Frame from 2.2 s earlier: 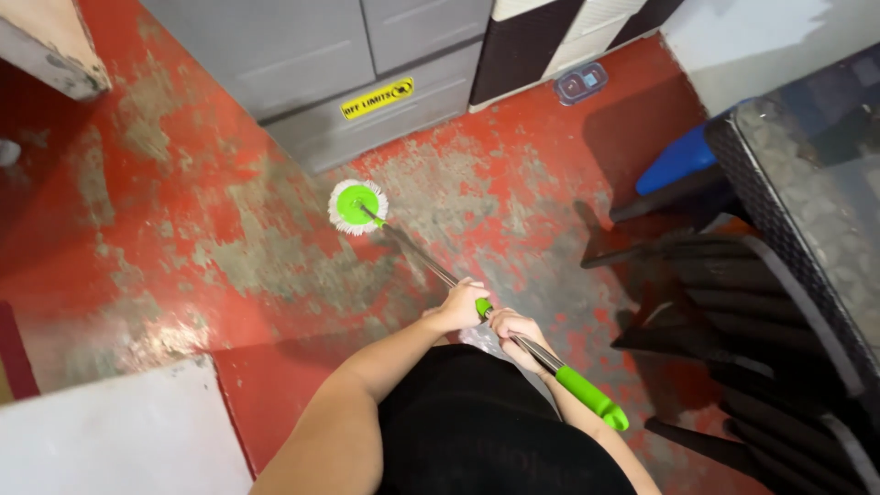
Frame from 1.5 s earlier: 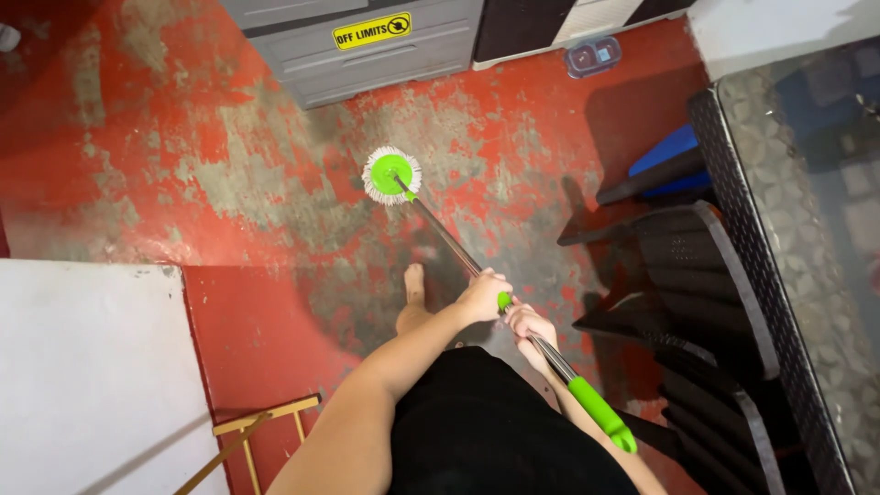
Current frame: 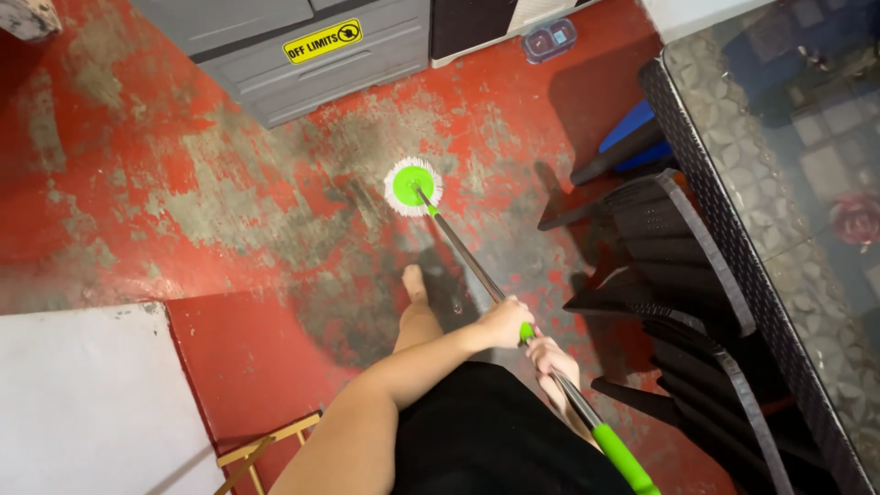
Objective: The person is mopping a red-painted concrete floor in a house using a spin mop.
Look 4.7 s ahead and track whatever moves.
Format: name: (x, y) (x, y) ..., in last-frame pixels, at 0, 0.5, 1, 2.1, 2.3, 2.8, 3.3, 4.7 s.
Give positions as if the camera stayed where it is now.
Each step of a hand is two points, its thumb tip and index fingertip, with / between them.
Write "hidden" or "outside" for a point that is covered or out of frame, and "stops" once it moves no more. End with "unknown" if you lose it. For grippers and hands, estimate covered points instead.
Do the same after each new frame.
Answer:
green spin mop with metal handle: (527, 331) (463, 184) (484, 213) (520, 240) (528, 177) (552, 109) (550, 209) (598, 14)
left hand: (529, 341)/(531, 333) (471, 203)/(470, 191) (487, 230)/(482, 221) (518, 255)/(517, 248) (527, 199)/(524, 189) (546, 133)/(547, 129) (543, 232)/(544, 221) (587, 60)/(587, 49)
right hand: (535, 371)/(547, 373) (471, 204)/(478, 200) (493, 235)/(502, 235) (523, 270)/(532, 270) (533, 196)/(540, 196) (556, 114)/(564, 113) (542, 224)/(552, 226) outside

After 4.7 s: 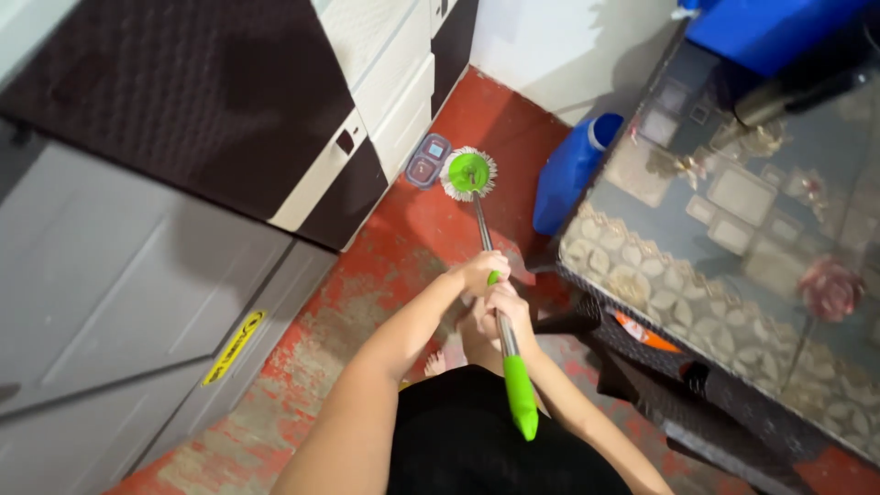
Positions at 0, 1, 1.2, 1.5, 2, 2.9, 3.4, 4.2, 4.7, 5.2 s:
green spin mop with metal handle: (494, 279) (535, 82) (528, 63) (517, 99) (533, 190) (533, 108) (544, 198) (558, 138) (583, 109) (566, 155)
left hand: (504, 289)/(497, 280) (540, 84)/(535, 86) (532, 71)/(530, 67) (525, 118)/(521, 117) (537, 194)/(538, 182) (544, 109)/(541, 105) (553, 198)/(551, 191) (562, 140)/(561, 129) (602, 77)/(601, 70) (574, 147)/(572, 147)
right hand: (483, 313)/(490, 310) (524, 70)/(527, 69) (515, 46)/(519, 43) (512, 104)/(516, 101) (522, 188)/(527, 184) (523, 98)/(532, 93) (537, 203)/(538, 197) (549, 130)/(559, 125) (569, 113)/(578, 111) (567, 149)/(563, 146)

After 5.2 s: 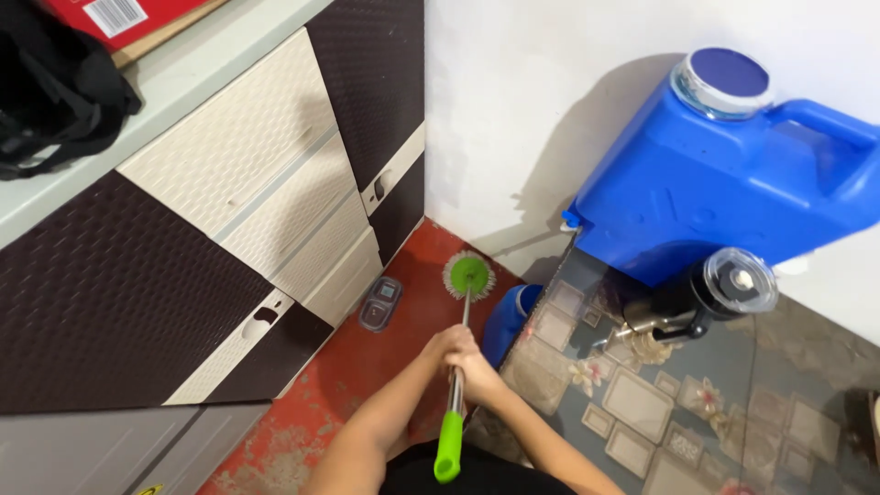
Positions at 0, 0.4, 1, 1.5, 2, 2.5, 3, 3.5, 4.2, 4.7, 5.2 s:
green spin mop with metal handle: (459, 364) (444, 363) (455, 295) (441, 386) (419, 457) (426, 362) (430, 299) (422, 415) (409, 490) (436, 363) (438, 389)
left hand: (475, 349)/(474, 348) (458, 358)/(451, 362) (463, 285)/(459, 280) (458, 365)/(447, 365) (444, 417)/(440, 413) (444, 352)/(435, 347) (435, 294)/(438, 283) (433, 412)/(429, 409) (429, 477)/(426, 476) (449, 370)/(451, 363) (451, 385)/(456, 382)
right hand: (452, 368)/(447, 366) (438, 394)/(436, 391) (443, 295)/(446, 297) (416, 392)/(430, 389) (393, 471)/(407, 467) (405, 370)/(417, 368) (414, 293)/(415, 292) (405, 444)/(408, 443) outside (416, 367)/(417, 373) (411, 402)/(417, 407)

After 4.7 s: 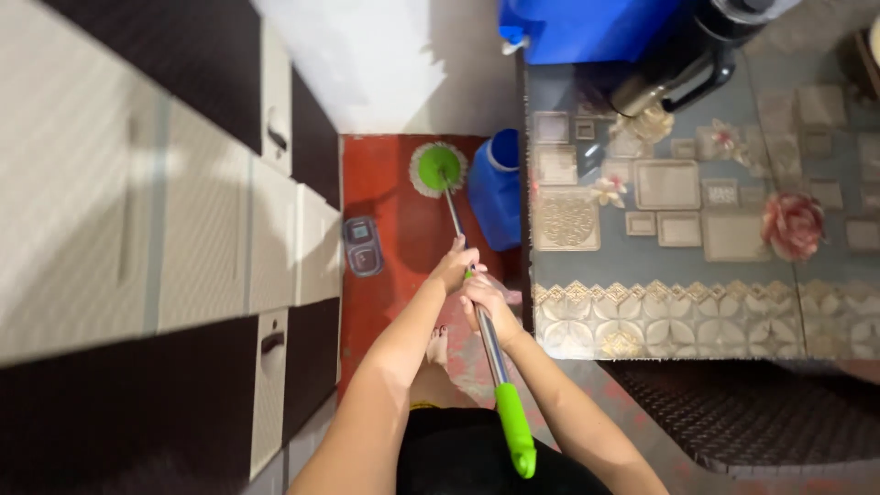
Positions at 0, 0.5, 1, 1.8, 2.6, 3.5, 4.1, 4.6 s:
green spin mop with metal handle: (469, 275) (484, 295) (518, 444) (527, 469) outside outside outside outside
left hand: (478, 269)/(475, 262) (488, 280)/(490, 275) (521, 415)/(514, 410) (528, 440)/(526, 439) (528, 462)/(529, 462) outside outside outside
right hand: (461, 297)/(466, 301) (475, 327)/(484, 328) outside outside outside outside outside outside

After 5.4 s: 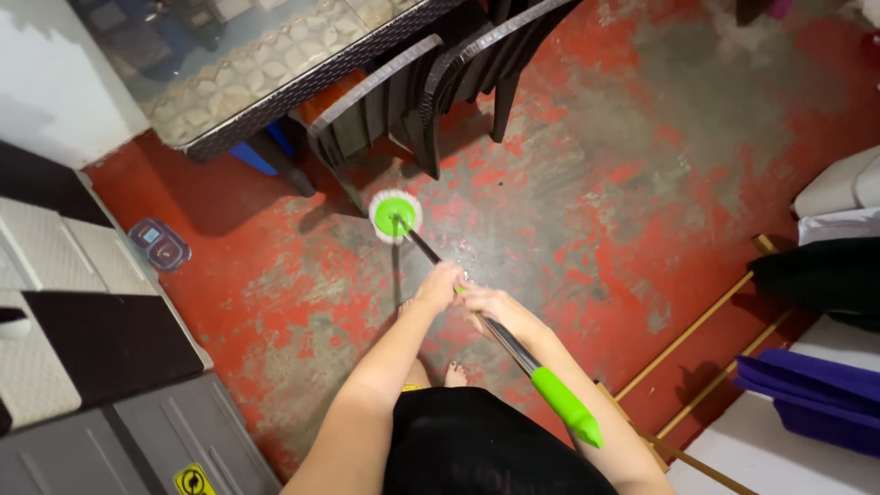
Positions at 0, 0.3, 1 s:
green spin mop with metal handle: (461, 292) (453, 345) (399, 368)
left hand: (459, 292)/(459, 279) (447, 327)/(457, 310) (396, 351)/(397, 332)
right hand: (472, 316)/(471, 315) (472, 386)/(461, 388) (413, 407)/(414, 409)

